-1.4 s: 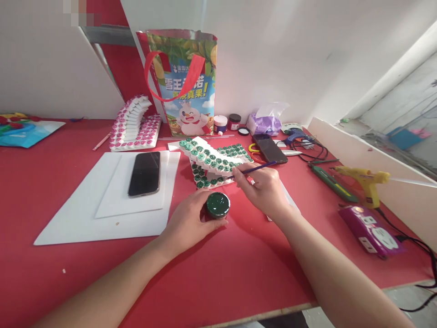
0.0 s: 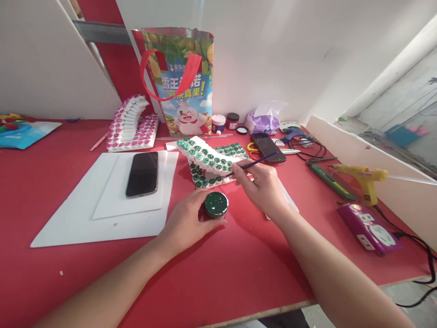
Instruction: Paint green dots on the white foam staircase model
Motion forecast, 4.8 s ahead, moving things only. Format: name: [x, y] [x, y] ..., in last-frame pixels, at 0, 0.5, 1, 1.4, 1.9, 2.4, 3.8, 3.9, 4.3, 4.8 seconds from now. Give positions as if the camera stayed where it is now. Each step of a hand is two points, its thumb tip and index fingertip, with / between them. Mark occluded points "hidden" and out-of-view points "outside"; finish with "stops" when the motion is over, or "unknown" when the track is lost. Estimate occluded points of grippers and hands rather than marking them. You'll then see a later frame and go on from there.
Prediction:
blue paintbrush: [249, 166] [248, 165] [263, 162] [256, 165] [264, 162] [256, 162] [252, 164] [251, 164] [248, 165] [247, 165]
right hand: [235, 166]/[234, 177] [234, 165]/[234, 176] [248, 161]/[244, 175] [240, 169]/[239, 184] [249, 159]/[246, 174] [239, 161]/[238, 175] [235, 165]/[234, 174] [234, 165]/[234, 176] [233, 166]/[235, 181] [232, 166]/[233, 180]

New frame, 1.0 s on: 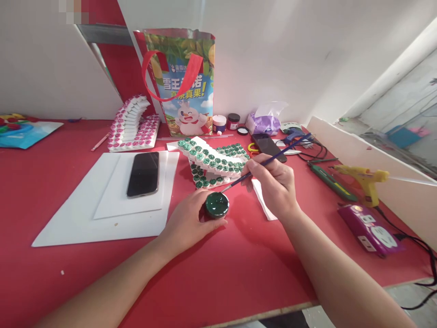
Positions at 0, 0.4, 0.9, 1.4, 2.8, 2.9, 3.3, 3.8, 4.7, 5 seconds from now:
blue paintbrush: [265, 163] [257, 166] [265, 162] [257, 163] [253, 165] [252, 165] [249, 166] [248, 166] [253, 165] [252, 165]
right hand: [249, 162]/[245, 176] [241, 170]/[240, 184] [250, 160]/[248, 175] [241, 161]/[239, 175] [236, 165]/[235, 175] [236, 165]/[235, 176] [234, 166]/[236, 181] [234, 167]/[234, 180] [237, 165]/[236, 175] [236, 166]/[235, 177]

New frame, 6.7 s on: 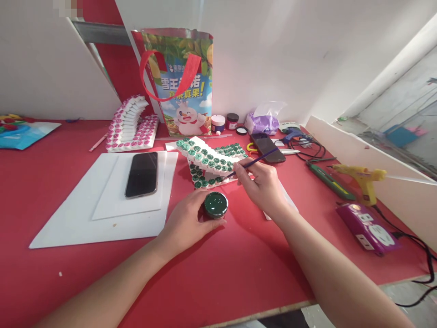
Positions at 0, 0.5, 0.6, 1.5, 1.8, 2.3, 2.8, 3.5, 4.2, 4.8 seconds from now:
blue paintbrush: [252, 163] [249, 166] [246, 166] [271, 158] [277, 156] [275, 160] [273, 163] [268, 164] [269, 163] [265, 162]
right hand: [237, 165]/[236, 176] [232, 168]/[237, 184] [232, 168]/[235, 184] [269, 147]/[267, 161] [270, 145]/[266, 161] [272, 144]/[267, 161] [274, 141]/[268, 169] [266, 144]/[261, 170] [267, 142]/[260, 170] [261, 146]/[253, 171]

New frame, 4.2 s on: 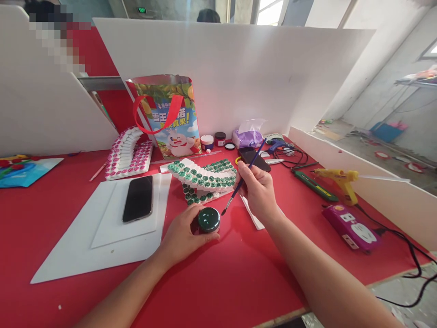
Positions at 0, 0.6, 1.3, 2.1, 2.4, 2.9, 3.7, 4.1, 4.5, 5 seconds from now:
blue paintbrush: [244, 178] [240, 177] [237, 178] [231, 185] [230, 184] [236, 179] [239, 176] stops
right hand: [239, 161]/[238, 184] [233, 165]/[233, 186] [227, 169]/[230, 188] [221, 181]/[224, 201] [218, 183]/[224, 205] [236, 161]/[236, 179] [234, 166]/[233, 182] [228, 172]/[231, 186] [225, 174]/[228, 187] [227, 172]/[234, 189]

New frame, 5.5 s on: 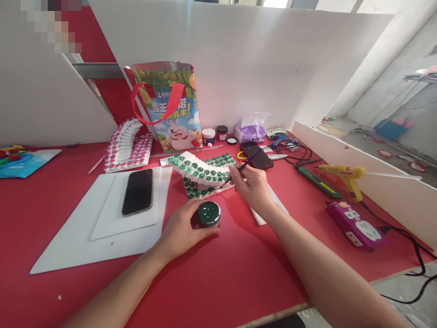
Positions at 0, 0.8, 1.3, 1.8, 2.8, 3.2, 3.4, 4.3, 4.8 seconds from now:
blue paintbrush: [241, 168] [241, 168] [242, 168] [241, 168] [243, 169] [244, 170] [242, 171] [243, 174] [233, 179]
right hand: [229, 166]/[236, 183] [229, 165]/[237, 184] [230, 165]/[235, 183] [229, 166]/[234, 183] [231, 163]/[234, 182] [230, 167]/[232, 187] [225, 172]/[228, 192] [225, 174]/[231, 191] [220, 177]/[229, 194]

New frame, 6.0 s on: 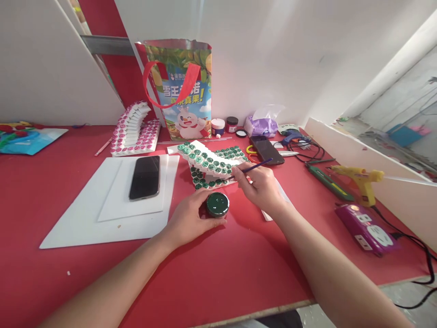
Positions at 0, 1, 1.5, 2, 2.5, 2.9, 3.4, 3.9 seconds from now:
blue paintbrush: [249, 169] [258, 165] [267, 162] [258, 167] [267, 164] [252, 174] [247, 176] [246, 176]
right hand: [235, 169]/[239, 185] [239, 166]/[238, 187] [253, 158]/[248, 176] [238, 170]/[236, 189] [246, 162]/[244, 178] [234, 172]/[234, 182] stops

